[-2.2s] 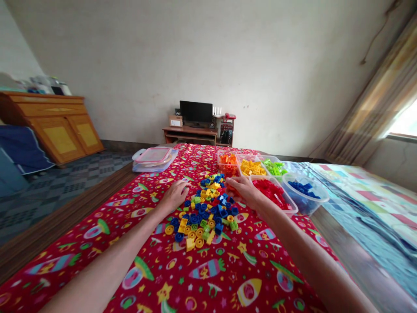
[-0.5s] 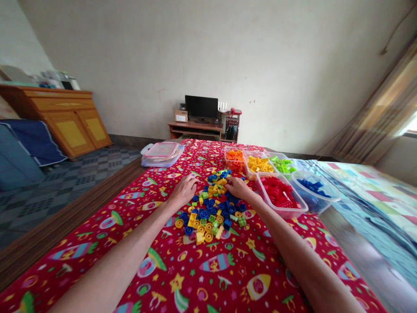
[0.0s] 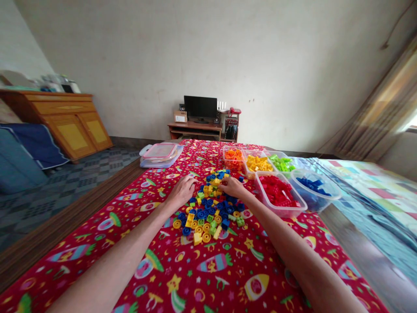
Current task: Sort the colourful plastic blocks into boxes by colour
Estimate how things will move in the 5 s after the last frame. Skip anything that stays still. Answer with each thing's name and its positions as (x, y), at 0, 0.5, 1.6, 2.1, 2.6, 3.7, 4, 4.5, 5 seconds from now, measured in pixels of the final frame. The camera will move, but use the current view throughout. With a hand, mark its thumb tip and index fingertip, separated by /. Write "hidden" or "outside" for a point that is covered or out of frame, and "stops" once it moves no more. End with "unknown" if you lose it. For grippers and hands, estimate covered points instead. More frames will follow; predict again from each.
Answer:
left hand: (193, 185)/(199, 184) (193, 185)/(198, 185) (192, 185)/(198, 183) (193, 185)/(198, 183) (192, 185)/(198, 184) (193, 184)/(199, 183) (193, 184)/(199, 183) (211, 182)/(218, 182) (216, 189)/(216, 192)
right hand: (220, 185)/(220, 186) (226, 182)/(221, 183) (237, 140)/(237, 142) (238, 176)/(234, 178) (230, 181)/(225, 182) (238, 187)/(228, 185) (237, 188)/(229, 190) (236, 183)/(234, 184) (228, 179)/(230, 187)

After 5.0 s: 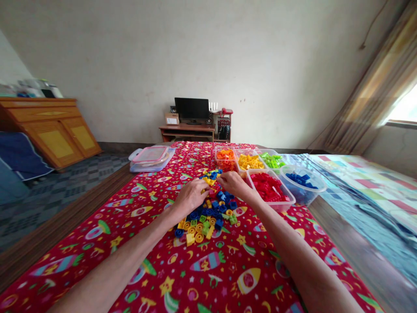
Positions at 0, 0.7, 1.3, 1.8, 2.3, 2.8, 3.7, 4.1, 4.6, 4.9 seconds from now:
left hand: (208, 189)/(209, 193) (203, 186)/(205, 188) (198, 190)/(202, 187) (199, 191)/(202, 189) (200, 190)/(203, 188) (200, 191)/(202, 191) (198, 187)/(201, 190) (190, 185)/(197, 181) (188, 186)/(192, 175) (188, 186)/(193, 176)
right hand: (220, 179)/(222, 187) (219, 176)/(220, 180) (224, 187)/(220, 186) (250, 158)/(249, 158) (270, 154)/(267, 157) (227, 180)/(224, 180) (218, 196)/(215, 193) (216, 187)/(216, 189) (241, 165)/(241, 170) (269, 170)/(271, 176)

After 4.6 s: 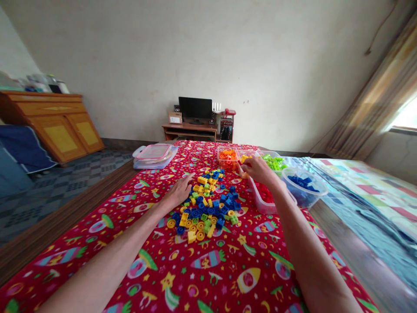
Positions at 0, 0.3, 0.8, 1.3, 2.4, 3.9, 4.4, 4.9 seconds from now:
left hand: (190, 185)/(194, 174) (189, 185)/(195, 175) (189, 185)/(196, 177) (190, 185)/(197, 182) stops
right hand: (244, 166)/(243, 171) (271, 171)/(273, 178) (265, 164)/(259, 162) (270, 169)/(261, 169) (268, 178)/(260, 179) (280, 193)/(268, 193) (273, 186)/(267, 188) (260, 180)/(256, 180)

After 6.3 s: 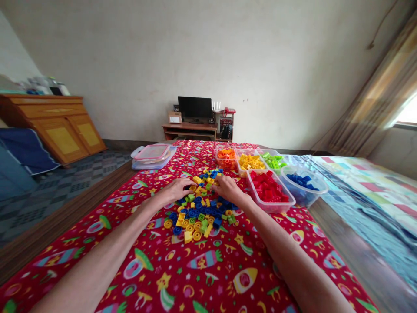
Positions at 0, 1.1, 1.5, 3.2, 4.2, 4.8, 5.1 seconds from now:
first handful of yellow blocks: (197, 181) (198, 181) (198, 170) hidden hidden hidden hidden
left hand: (194, 191)/(197, 187) (196, 183)/(201, 180) (200, 171)/(199, 168) (183, 183)/(189, 183) stops
right hand: (212, 187)/(215, 185) (215, 184)/(210, 182) (210, 174)/(206, 176) (247, 139)/(249, 143) (251, 158)/(242, 156) stops

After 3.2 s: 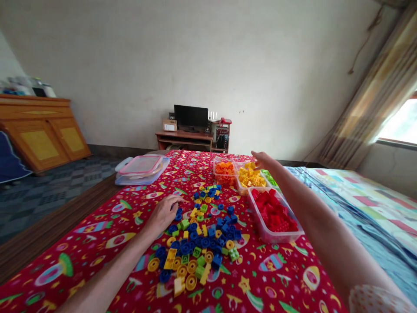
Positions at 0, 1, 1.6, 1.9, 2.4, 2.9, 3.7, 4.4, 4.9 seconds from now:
small bunch of yellow blocks: hidden hidden hidden hidden hidden hidden hidden (191, 181) (208, 188)
left hand: (176, 203)/(184, 202) (177, 203)/(184, 202) (177, 203)/(184, 203) (177, 203)/(184, 203) (177, 204)/(185, 203) (177, 204)/(186, 203) (192, 204)/(201, 203) (194, 183)/(198, 184) (211, 192)/(209, 192)
right hand: (248, 153)/(250, 157) (251, 172)/(242, 170) (246, 173)/(240, 171) (249, 171)/(242, 169) (249, 177)/(242, 179) (238, 173)/(231, 170) (212, 205)/(206, 205) (213, 196)/(210, 197) (213, 195)/(214, 196)

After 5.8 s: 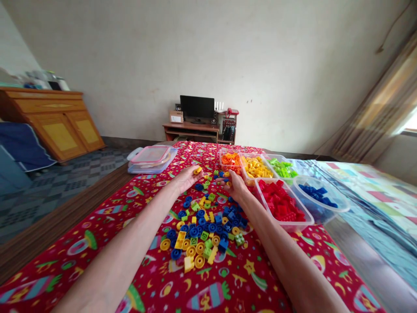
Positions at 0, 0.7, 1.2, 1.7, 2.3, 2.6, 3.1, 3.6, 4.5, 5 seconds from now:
small bunch of yellow blocks: (198, 170) hidden hidden hidden (210, 172) (215, 173) hidden hidden hidden hidden
handful of yellow blocks: (227, 180) hidden hidden hidden (220, 179) (222, 183) (219, 182) hidden hidden hidden
left hand: (199, 167)/(199, 168) (207, 177)/(210, 175) (205, 180)/(208, 175) (203, 180)/(204, 182) (218, 164)/(213, 171) (224, 177)/(220, 175) (207, 171)/(213, 171) (213, 169)/(214, 174) (214, 158)/(223, 166) (203, 172)/(205, 176)
right hand: (230, 168)/(225, 176) (234, 171)/(230, 174) (225, 185)/(227, 183) unknown

